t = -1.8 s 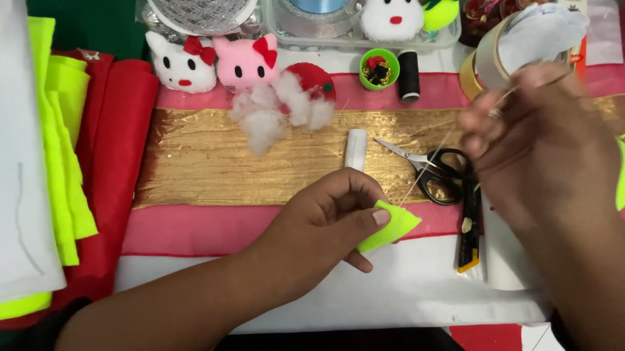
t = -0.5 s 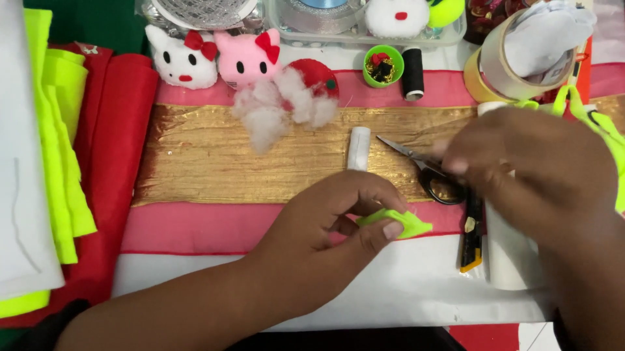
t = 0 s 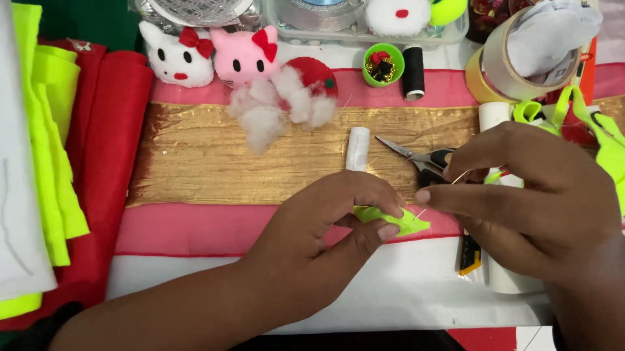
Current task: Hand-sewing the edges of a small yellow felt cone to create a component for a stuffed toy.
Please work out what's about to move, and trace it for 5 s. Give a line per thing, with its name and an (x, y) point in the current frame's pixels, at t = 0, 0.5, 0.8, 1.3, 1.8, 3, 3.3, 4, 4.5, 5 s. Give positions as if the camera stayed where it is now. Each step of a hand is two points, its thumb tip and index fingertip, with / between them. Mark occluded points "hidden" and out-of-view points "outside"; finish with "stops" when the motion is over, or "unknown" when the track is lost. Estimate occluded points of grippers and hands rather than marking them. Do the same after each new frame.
sewing needle with white thread: (435, 198) (430, 200) (430, 202) (428, 200) (429, 200) (426, 200) (425, 199) (424, 201) (424, 201) (417, 200)
right hand: (466, 194)/(429, 196) (453, 186)/(417, 201) (453, 189)/(417, 200) (450, 190)/(418, 200) (452, 190)/(419, 200) (448, 195)/(418, 200) (449, 193)/(414, 198) (449, 197)/(412, 202) (443, 202)/(411, 204) (440, 196)/(423, 170)

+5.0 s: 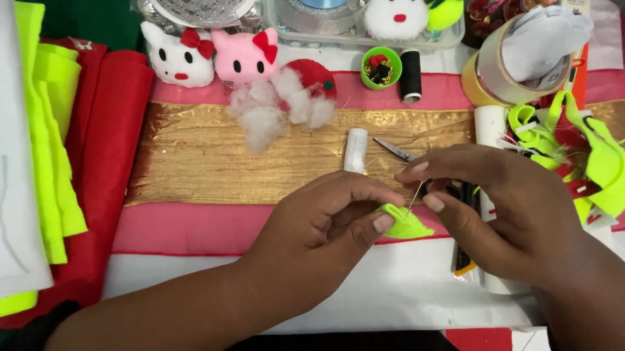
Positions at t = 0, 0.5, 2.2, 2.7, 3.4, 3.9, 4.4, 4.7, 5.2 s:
small neon yellow felt cone: (403, 223) (384, 211) (352, 185) (364, 186) (392, 218) (380, 215) (379, 212) (387, 216) (353, 185)
sewing needle with white thread: (414, 200) (395, 227) hidden hidden hidden (411, 226) hidden hidden hidden
left hand: (386, 219)/(398, 204) (383, 211)/(389, 205) (367, 195)/(362, 183) (359, 204)/(364, 191) (375, 228)/(383, 221) (371, 230)/(382, 204) (371, 228)/(379, 202) (375, 230)/(387, 208) (365, 199)/(358, 181)
right hand: (436, 196)/(420, 170) (408, 228)/(388, 211) unknown

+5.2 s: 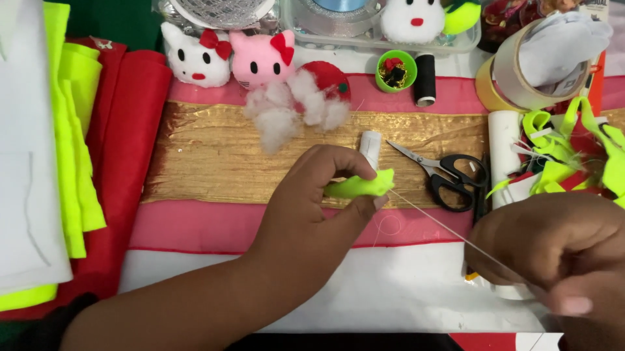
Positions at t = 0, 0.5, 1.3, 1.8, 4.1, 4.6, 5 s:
small neon yellow felt cone: (363, 185) (384, 184) (416, 238) (422, 239) (389, 182) (391, 190) (382, 191)
sewing needle with white thread: hidden hidden (430, 225) (428, 248) hidden (409, 212) (403, 216)
left hand: (375, 200)/(368, 181) (375, 199)/(379, 183) (417, 254)/(413, 236) (413, 251)/(416, 236) (385, 192)/(377, 177) (384, 200)/(380, 186) (383, 205)/(386, 187)
right hand: (561, 302)/(552, 292) (575, 246)/(591, 269) (442, 233)/(434, 237) (459, 233)/(437, 217) (587, 235)/(540, 228) (418, 217)/(411, 218) (409, 231)/(401, 233)

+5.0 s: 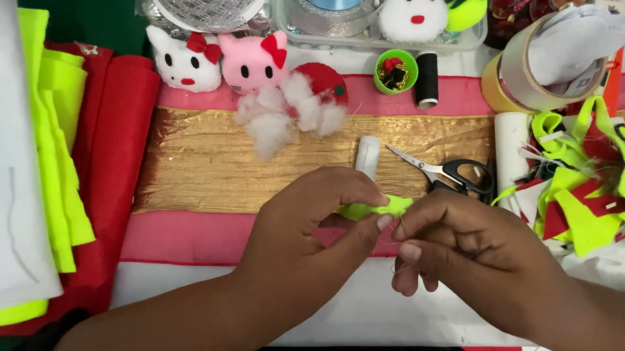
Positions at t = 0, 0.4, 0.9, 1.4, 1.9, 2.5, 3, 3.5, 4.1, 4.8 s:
small neon yellow felt cone: (379, 208) (379, 211) (381, 210) (381, 211) (385, 212) (406, 216) (386, 234) (394, 242) (400, 249) (408, 259)
sewing needle with white thread: (403, 230) (400, 232) (400, 231) (399, 231) (401, 231) (406, 228) (407, 211) (570, 79) (566, 75) hidden
left hand: (380, 222)/(384, 203) (383, 224)/(384, 205) (381, 227)/(383, 207) (380, 225)/(381, 209) (375, 228)/(383, 212) (386, 236)/(394, 230) (390, 244)/(396, 232) (391, 242)/(396, 238) (396, 250)/(401, 247) (404, 265)/(414, 250)
right hand: (409, 247)/(401, 248) (403, 248)/(398, 254) (404, 247)/(399, 250) (405, 248)/(400, 252) (407, 248)/(397, 249) (414, 241)/(418, 246) (415, 216)/(410, 217) (589, 73)/(601, 79) (580, 78)/(582, 75) (583, 84)/(579, 101)

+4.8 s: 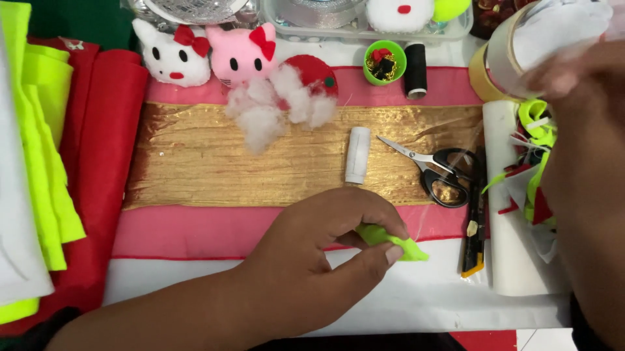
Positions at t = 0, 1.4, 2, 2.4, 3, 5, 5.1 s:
small neon yellow felt cone: (396, 245) (403, 234) (403, 238) (398, 235) (383, 220) (364, 187) (371, 191)
sewing needle with white thread: hidden (428, 212) (418, 219) (417, 220) (408, 201) hidden hidden
left hand: (392, 251)/(402, 236) (395, 232)/(402, 228) (392, 230)/(397, 219) (389, 236)/(401, 225) (386, 226)/(392, 211) (366, 198)/(364, 178) (369, 201)/(369, 182)
right hand: (563, 69)/(560, 85) (435, 230)/(419, 218) (448, 227)/(417, 217) (435, 225)/(417, 227) (428, 197)/(406, 182) unknown

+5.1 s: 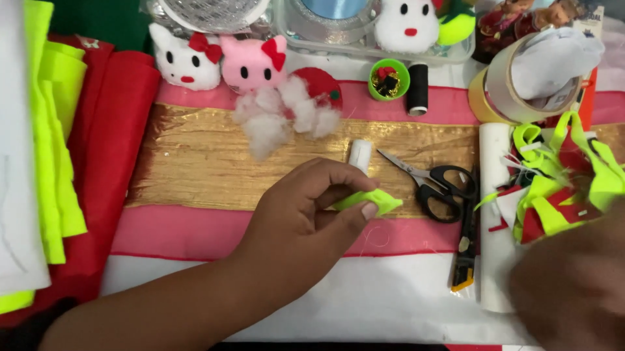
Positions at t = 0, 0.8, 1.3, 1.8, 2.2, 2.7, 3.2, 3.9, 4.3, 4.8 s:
small neon yellow felt cone: (371, 201) (377, 217) (377, 218) (382, 217) (394, 215) (396, 240) (391, 248) (408, 264) (410, 261) (410, 254)
sewing needle with white thread: hidden (395, 237) (395, 239) (396, 236) (398, 227) (418, 208) (417, 226) (449, 210) (469, 200) (435, 226)
left hand: (369, 210)/(370, 193) (384, 229)/(383, 214) (384, 230)/(383, 217) (385, 233)/(384, 222) (384, 238)/(388, 224) (397, 249)/(396, 241) (398, 256)/(402, 250) (401, 261)/(406, 259) (402, 257)/(403, 257) (402, 253)/(411, 248)

